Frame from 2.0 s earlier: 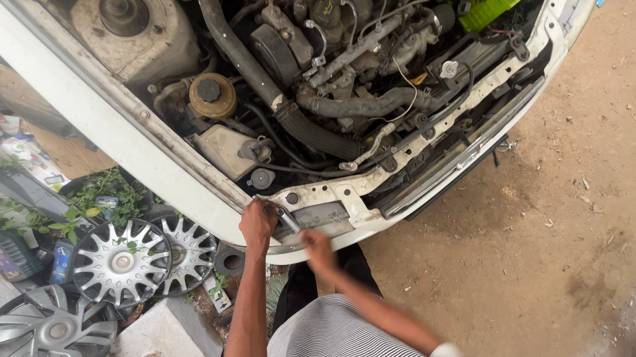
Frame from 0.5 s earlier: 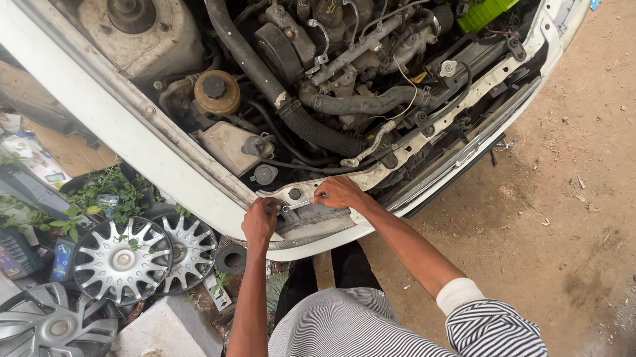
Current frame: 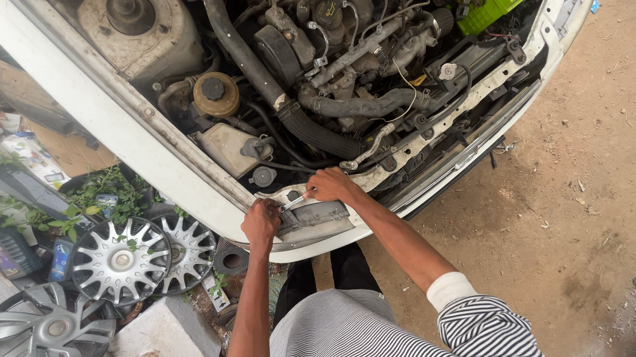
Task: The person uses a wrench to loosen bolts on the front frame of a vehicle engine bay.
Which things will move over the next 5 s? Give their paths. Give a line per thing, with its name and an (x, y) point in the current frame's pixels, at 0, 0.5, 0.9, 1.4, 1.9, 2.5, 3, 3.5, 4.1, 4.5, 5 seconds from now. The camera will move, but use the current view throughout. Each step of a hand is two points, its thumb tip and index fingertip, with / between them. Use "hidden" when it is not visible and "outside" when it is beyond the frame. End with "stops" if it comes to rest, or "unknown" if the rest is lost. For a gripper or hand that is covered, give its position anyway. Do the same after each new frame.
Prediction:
silver ring wrench: (306, 195) (297, 231) (294, 237) (306, 226) (314, 206) (308, 204) (294, 239) (288, 246) (290, 245) (279, 237) (315, 215)
left hand: (278, 210)/(275, 206) (277, 207)/(275, 206) (281, 208)/(277, 207) (265, 203)/(265, 197) (279, 210)/(272, 203) (282, 212)/(273, 206) (285, 212)/(275, 208) (271, 205)/(271, 202) (275, 210)/(277, 206) (267, 213)/(273, 197) (277, 209)/(274, 200)
right hand: (305, 199)/(311, 194) (298, 234)/(301, 246) (294, 236)/(299, 255) (304, 226)/(309, 232) (316, 207)/(322, 206) (309, 205)/(316, 201) (296, 242)/(293, 249) (288, 253)/(287, 262) (292, 253)/(291, 257) (280, 246)/(277, 254) (316, 218)/(326, 217)

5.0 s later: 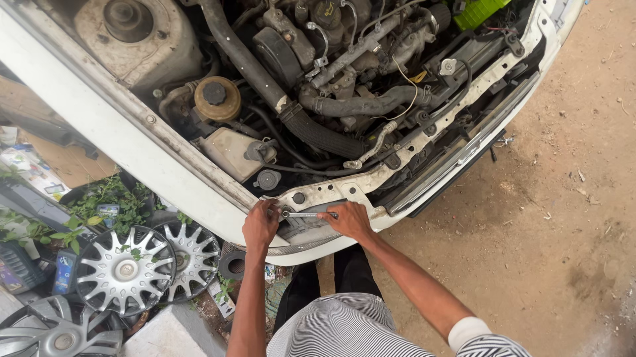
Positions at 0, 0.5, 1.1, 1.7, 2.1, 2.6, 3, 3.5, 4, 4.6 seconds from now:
silver ring wrench: (317, 215) (318, 206) (315, 214) (288, 243) (273, 223) (318, 209) (315, 210) (315, 217) (285, 245) (291, 247)
left hand: (280, 211)/(276, 202) (282, 213)/(277, 204) (284, 213)/(275, 209) (278, 209)/(277, 207) (266, 194)/(264, 186) (274, 211)/(270, 201) (279, 213)/(270, 200) (283, 214)/(270, 199) (284, 213)/(272, 199) (277, 207)/(272, 198)
right hand: (318, 218)/(328, 216) (321, 208)/(330, 204) (319, 215)/(327, 215) (292, 250)/(290, 267) (272, 235)/(267, 250) (320, 212)/(330, 214) (318, 210)/(328, 210) (316, 218)/(326, 219) (286, 251)/(282, 269) (292, 252)/(290, 270)

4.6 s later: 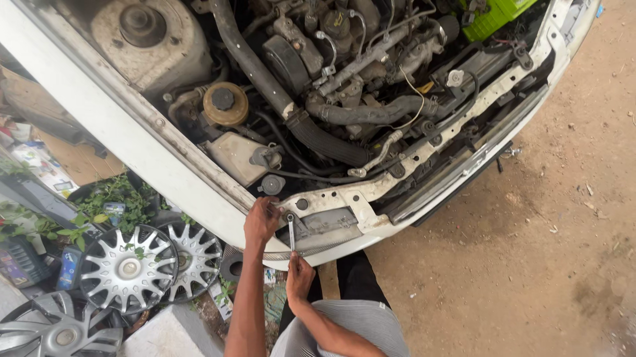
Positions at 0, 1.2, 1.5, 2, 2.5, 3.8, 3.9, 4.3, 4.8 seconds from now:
silver ring wrench: (293, 248) (317, 213) (315, 222) (296, 243) (291, 248) (315, 208) (315, 208) (314, 208) (314, 226)
right hand: (295, 253)/(292, 271) (321, 214)/(336, 221) (321, 224)/(326, 228) (299, 247)/(304, 268) (295, 254)/(296, 277) (319, 209)/(331, 207) (318, 208)/(331, 207) (317, 208)/(330, 206) (319, 230)/(329, 241)

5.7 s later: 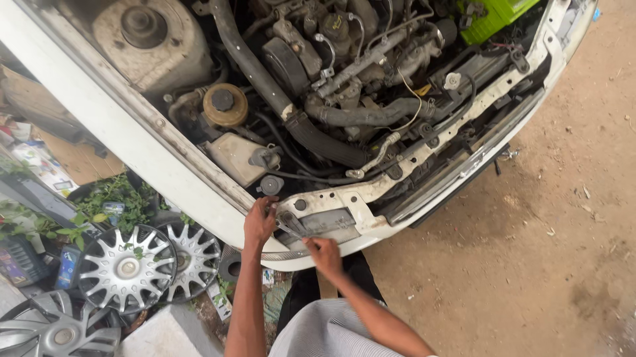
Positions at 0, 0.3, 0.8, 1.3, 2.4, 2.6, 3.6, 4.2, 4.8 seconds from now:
silver ring wrench: (300, 237) (319, 218) (316, 208) (314, 210) (297, 248) (298, 244) (313, 218) (308, 241) (307, 239)
left hand: (275, 207)/(276, 199) (278, 211)/(275, 199) (282, 215)/(275, 200) (284, 218)/(275, 200) (287, 220)/(278, 203) (285, 219)/(279, 201) (284, 219)/(276, 199) (285, 222)/(277, 201) (263, 222)/(262, 209)
right hand: (304, 240)/(310, 249) (321, 220)/(332, 219) (318, 206)/(330, 204) (317, 208)/(328, 204) (302, 251)/(307, 274) (301, 248)/(307, 269) (318, 221)/(332, 226) (311, 242)/(319, 252) (313, 239)/(321, 242)

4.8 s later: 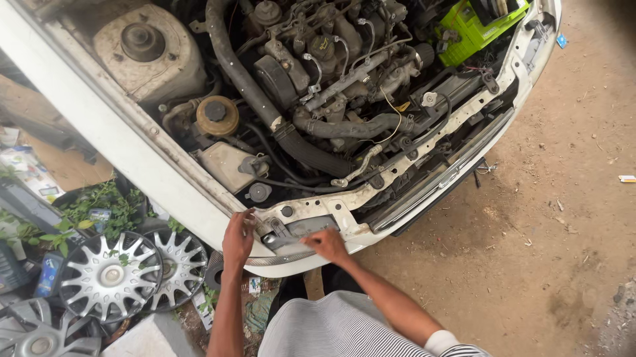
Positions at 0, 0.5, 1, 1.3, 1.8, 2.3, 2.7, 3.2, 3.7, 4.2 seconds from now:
silver ring wrench: (297, 240) (373, 273) (380, 252) (394, 214) (414, 224) (429, 171) (413, 161) stops
left hand: (254, 222)/(254, 209) (273, 223)/(267, 220) (270, 231)/(268, 228) (274, 243)/(268, 233) (340, 257)/(338, 248) (374, 210)/(371, 204) (383, 171)/(375, 165) (389, 166)/(378, 161) (391, 162)/(381, 164) (395, 160)/(384, 164)
right hand: (303, 240)/(311, 244) (372, 273)/(384, 289) (382, 252)/(398, 268) (399, 212)/(414, 229) (416, 218)/(431, 236) (435, 170)/(450, 182) (419, 159)/(428, 167) (421, 154)/(444, 155) (419, 153)/(440, 155) (419, 159)/(434, 166)

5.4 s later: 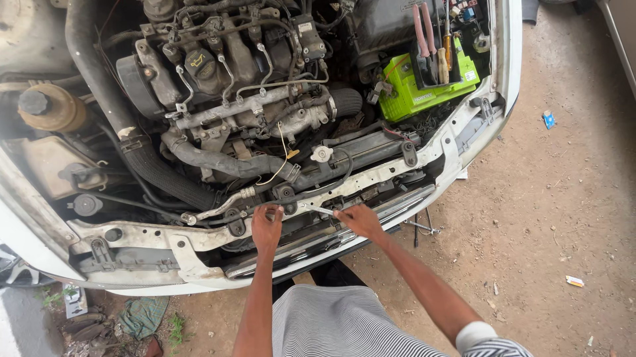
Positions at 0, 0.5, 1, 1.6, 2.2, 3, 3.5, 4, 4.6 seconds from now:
silver ring wrench: (331, 212) (319, 206) (313, 227) (292, 239) (289, 242) (325, 215) (320, 206) (315, 216) (282, 240)
right hand: (334, 214)/(347, 225) (323, 206)/(333, 209) (316, 227)/(322, 242) (292, 243)/(284, 250) (287, 243)/(281, 249) (326, 218)/(333, 224) (321, 207)/(333, 215) (318, 219)/(324, 228) (279, 244)/(276, 247)

